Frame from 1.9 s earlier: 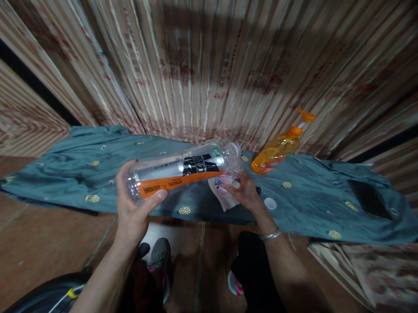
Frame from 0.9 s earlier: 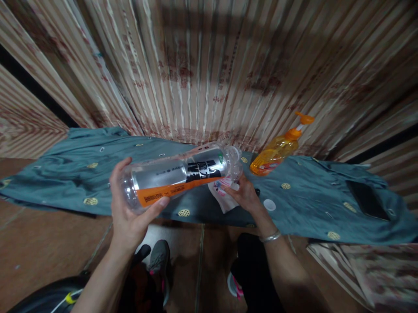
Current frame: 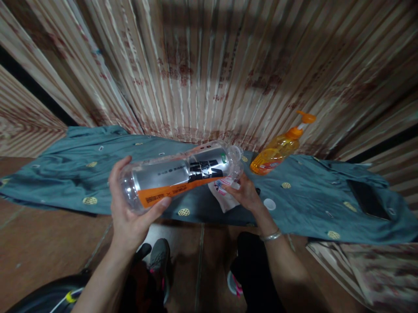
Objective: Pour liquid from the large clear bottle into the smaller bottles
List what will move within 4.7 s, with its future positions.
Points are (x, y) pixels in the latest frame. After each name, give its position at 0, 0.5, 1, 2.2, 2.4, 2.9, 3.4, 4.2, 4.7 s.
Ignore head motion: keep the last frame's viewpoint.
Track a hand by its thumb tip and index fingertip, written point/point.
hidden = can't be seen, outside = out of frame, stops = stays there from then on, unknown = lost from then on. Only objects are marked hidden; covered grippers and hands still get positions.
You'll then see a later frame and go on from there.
left hand: (169, 195)/(129, 156) (170, 195)/(130, 156) (173, 198)/(131, 158) (170, 196)/(132, 160) (171, 196)/(131, 160) (172, 197)/(132, 159) (174, 197)/(132, 160) (178, 201)/(129, 156) (183, 203)/(130, 156)

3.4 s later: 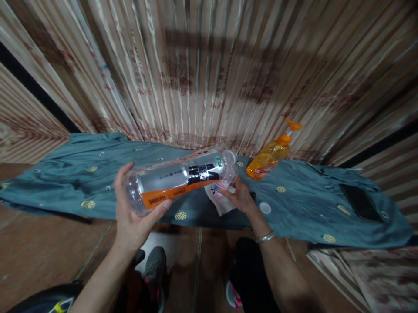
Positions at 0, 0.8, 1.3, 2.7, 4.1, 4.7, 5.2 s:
left hand: (171, 198)/(133, 162) (175, 202)/(131, 159) (179, 204)/(131, 159) stops

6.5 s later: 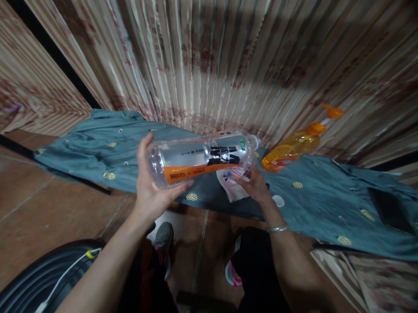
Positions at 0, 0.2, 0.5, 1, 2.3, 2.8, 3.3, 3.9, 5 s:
left hand: (196, 182)/(154, 134) (196, 182)/(154, 134) (197, 190)/(153, 136) (196, 191)/(152, 136) (196, 182)/(152, 129) (196, 184)/(151, 130) (196, 184)/(151, 131) (192, 182)/(149, 131) (192, 182)/(149, 132)

